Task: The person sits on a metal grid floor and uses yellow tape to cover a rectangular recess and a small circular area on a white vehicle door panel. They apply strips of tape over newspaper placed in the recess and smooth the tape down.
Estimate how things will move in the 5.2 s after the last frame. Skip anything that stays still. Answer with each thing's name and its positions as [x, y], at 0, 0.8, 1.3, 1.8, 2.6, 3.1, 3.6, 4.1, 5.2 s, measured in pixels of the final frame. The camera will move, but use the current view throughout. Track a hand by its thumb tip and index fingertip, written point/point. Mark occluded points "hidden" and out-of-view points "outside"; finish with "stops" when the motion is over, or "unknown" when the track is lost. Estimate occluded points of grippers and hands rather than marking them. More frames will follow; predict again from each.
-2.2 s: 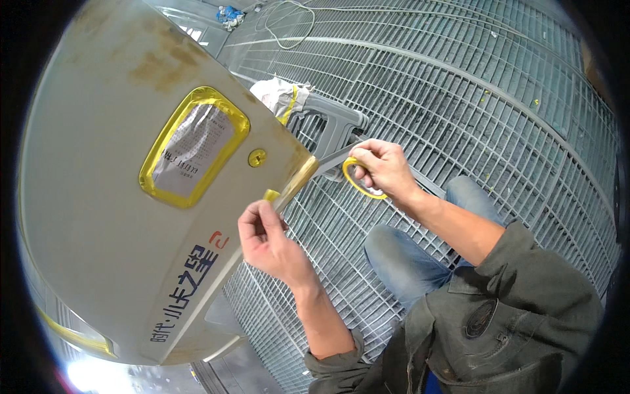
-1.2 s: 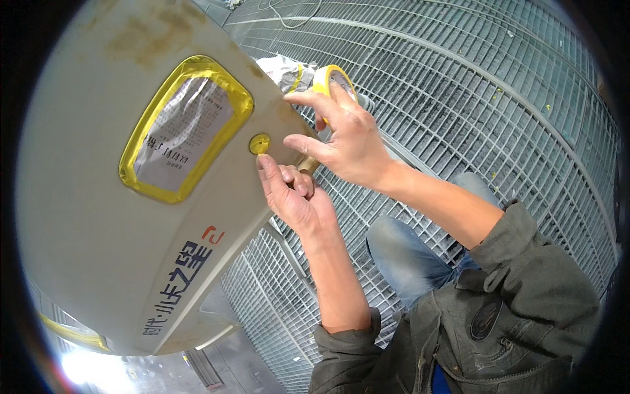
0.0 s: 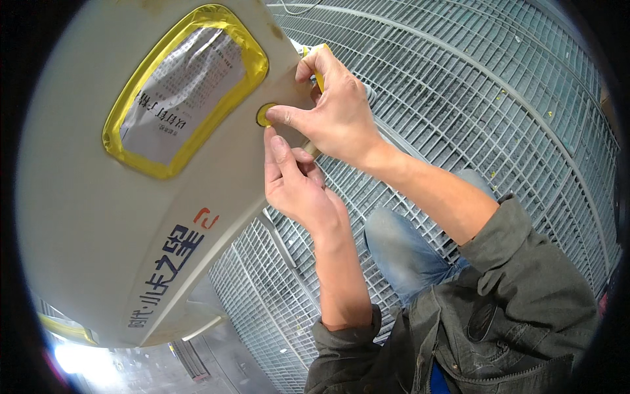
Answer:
roll of yellow masking tape: [321, 71] [318, 79] [324, 74] [367, 118] [385, 258] [374, 269] [417, 251] [383, 263] [296, 293]
left hand: [273, 139]/[274, 126] [288, 189]/[290, 175] [287, 201]/[289, 189] [312, 210]/[309, 198] [371, 250]/[364, 242] [244, 271]/[245, 264] [174, 262]/[185, 255] [185, 284]/[191, 272] [199, 295]/[203, 289]
right hand: [271, 113]/[304, 82] [270, 116]/[303, 84] [275, 110]/[306, 82] [340, 140]/[348, 122] [375, 262]/[358, 232] [374, 267]/[359, 254] [412, 244]/[404, 240] [377, 258]/[374, 251] [294, 294]/[293, 286]

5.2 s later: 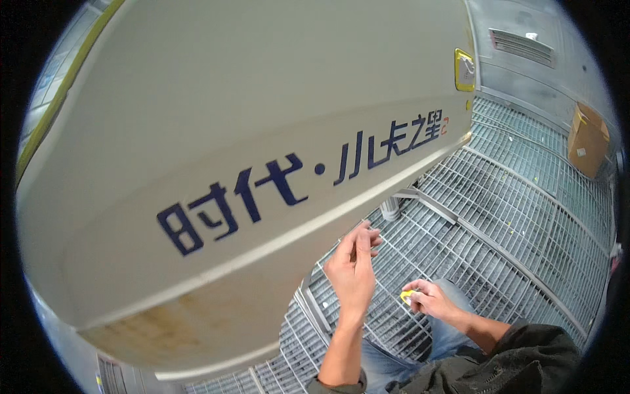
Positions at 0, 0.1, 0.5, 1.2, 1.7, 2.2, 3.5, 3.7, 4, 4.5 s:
roll of yellow masking tape: [408, 297] [406, 299] [389, 313] [385, 307] [389, 311] [397, 312] [397, 317] stops
left hand: [361, 233]/[367, 229] [345, 262]/[341, 251] [281, 246]/[222, 225] [303, 230]/[241, 193] unknown
right hand: [410, 296]/[403, 292] [404, 297]/[396, 295] [389, 306]/[380, 307] [388, 303]/[378, 303] [390, 310]/[380, 310] [400, 310]/[390, 310] [398, 313]/[389, 315] stops

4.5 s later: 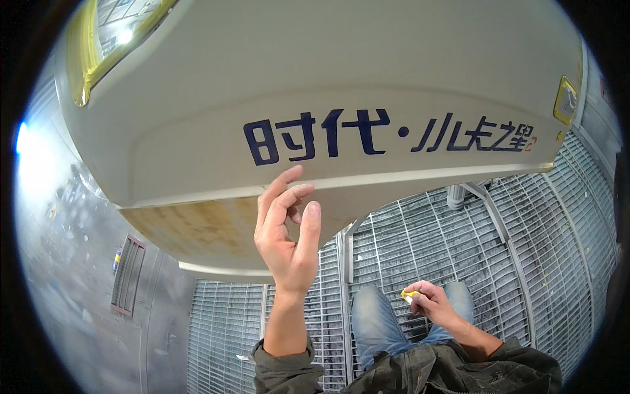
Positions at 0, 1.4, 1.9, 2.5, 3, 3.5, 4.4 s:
roll of yellow masking tape: [411, 296] [406, 299] [406, 298] [414, 291] [439, 268] [445, 272] [415, 259]
left hand: [316, 204]/[312, 187] [319, 209]/[316, 194] [342, 205]/[330, 177] [415, 216]/[419, 184] [432, 272]/[431, 262] [434, 290]/[429, 287] [356, 272]/[350, 269]
right hand: [413, 294]/[405, 292] [409, 296]/[401, 294] [405, 296]/[397, 293] [413, 289]/[405, 286] [437, 281]/[437, 243] [445, 287]/[434, 274] [412, 262]/[404, 256]

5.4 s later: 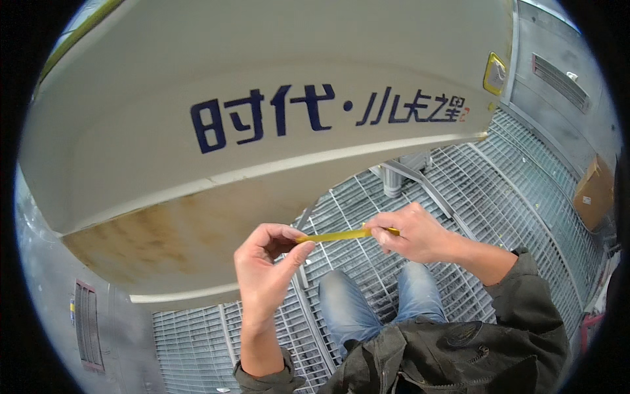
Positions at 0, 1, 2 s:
roll of yellow masking tape: [386, 234] [340, 281] [313, 287]
long strip of yellow tape: [335, 236] [315, 203] [280, 121]
left hand: [310, 243]/[300, 234] [304, 244]/[293, 223] [290, 227]/[249, 188]
right hand: [375, 232]/[367, 230] [333, 261]/[308, 256] [274, 148]/[276, 140]

